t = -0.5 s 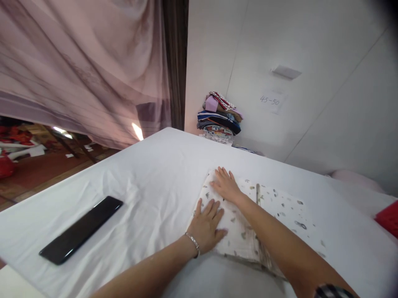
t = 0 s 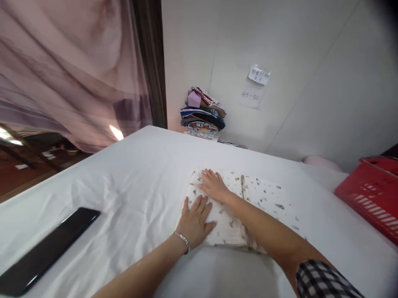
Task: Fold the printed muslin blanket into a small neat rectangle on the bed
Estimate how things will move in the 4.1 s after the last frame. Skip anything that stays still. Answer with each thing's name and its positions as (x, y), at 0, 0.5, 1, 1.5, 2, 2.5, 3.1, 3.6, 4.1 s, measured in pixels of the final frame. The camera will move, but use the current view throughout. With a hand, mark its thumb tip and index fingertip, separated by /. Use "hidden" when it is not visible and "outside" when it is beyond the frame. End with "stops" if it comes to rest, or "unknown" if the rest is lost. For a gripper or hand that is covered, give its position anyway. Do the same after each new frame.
white printed muslin blanket: (243, 203) (242, 205) (244, 206) (248, 208) (250, 213) (250, 214) (249, 212) (246, 209) (243, 206)
right hand: (200, 185)/(202, 173) (231, 181)/(231, 173) (246, 200)/(246, 191) (254, 216)/(251, 202) (264, 254)/(258, 242) (262, 246)/(256, 238) (259, 251)/(251, 241) (265, 207)/(255, 202) (240, 184)/(241, 177)

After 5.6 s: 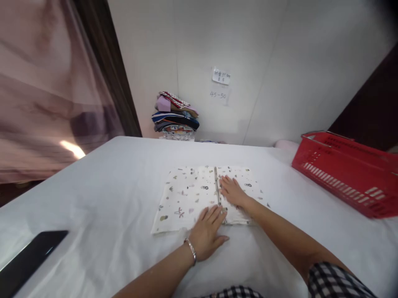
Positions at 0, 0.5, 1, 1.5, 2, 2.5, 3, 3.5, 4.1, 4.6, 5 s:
left hand: (227, 241)/(229, 214) (229, 246)/(231, 219) (226, 238)/(221, 211) (183, 206)/(178, 196) (162, 223)/(156, 216) (161, 235)/(162, 220) (158, 233)/(164, 222) (156, 236)/(161, 224) (154, 238)/(162, 227) (175, 208)/(171, 195) (181, 193)/(175, 184)
right hand: (221, 189)/(219, 180) (255, 182)/(257, 178) (260, 187)/(262, 185) (230, 219)/(227, 203) (215, 228)/(208, 210) (208, 226)/(202, 220) (208, 227)/(202, 220) (214, 227)/(203, 220) (218, 226)/(204, 225) (222, 228)/(203, 223) (220, 230)/(202, 223)

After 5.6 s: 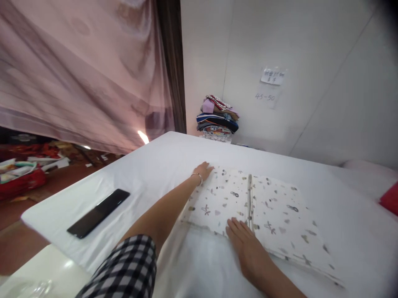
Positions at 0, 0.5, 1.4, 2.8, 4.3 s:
left hand: (213, 168)/(210, 165) (225, 169)/(225, 168) (237, 169)/(234, 168) (228, 173)/(221, 165) (238, 241)/(240, 219)
right hand: (243, 247)/(224, 230) (239, 248)/(224, 229) (229, 241)/(224, 228) (237, 244)/(222, 229) (290, 251)/(280, 235)

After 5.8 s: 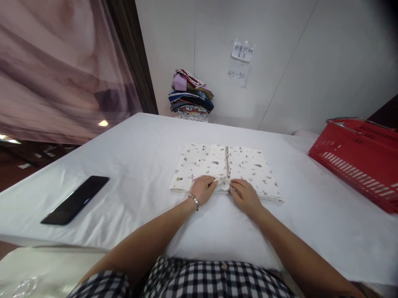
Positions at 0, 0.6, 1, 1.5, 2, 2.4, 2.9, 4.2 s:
left hand: (217, 181)/(215, 190) (222, 190)/(220, 186) (221, 184)/(222, 187) (224, 192)/(224, 192) (222, 192)/(224, 190) stops
right hand: (233, 189)/(229, 185) (228, 182)/(227, 185) (230, 182)/(228, 185) (227, 184)/(227, 187) (225, 181)/(226, 182) (227, 182)/(227, 183) (224, 178)/(226, 181) (225, 175)/(227, 177)

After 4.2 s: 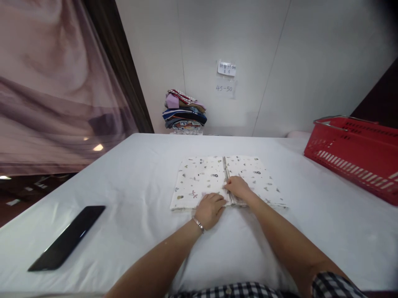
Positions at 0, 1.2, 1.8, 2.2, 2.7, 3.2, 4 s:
left hand: (224, 207)/(228, 204) (227, 215)/(229, 201) stops
right hand: (226, 187)/(228, 189) (229, 176)/(231, 178) (233, 177)/(231, 176) (230, 178)/(231, 179) (232, 178)/(230, 180) (231, 178)/(230, 179) (229, 166)/(229, 167)

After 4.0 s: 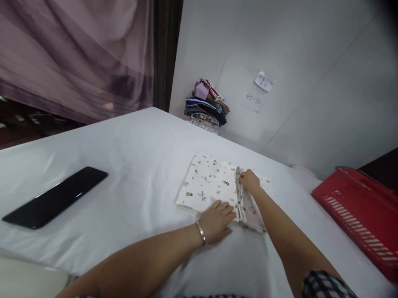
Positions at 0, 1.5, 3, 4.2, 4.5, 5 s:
right hand: (242, 178)/(241, 179) (240, 170)/(238, 173) (240, 182)/(240, 181) (238, 174)/(237, 168) (238, 178)/(238, 172) (240, 187)/(239, 181)

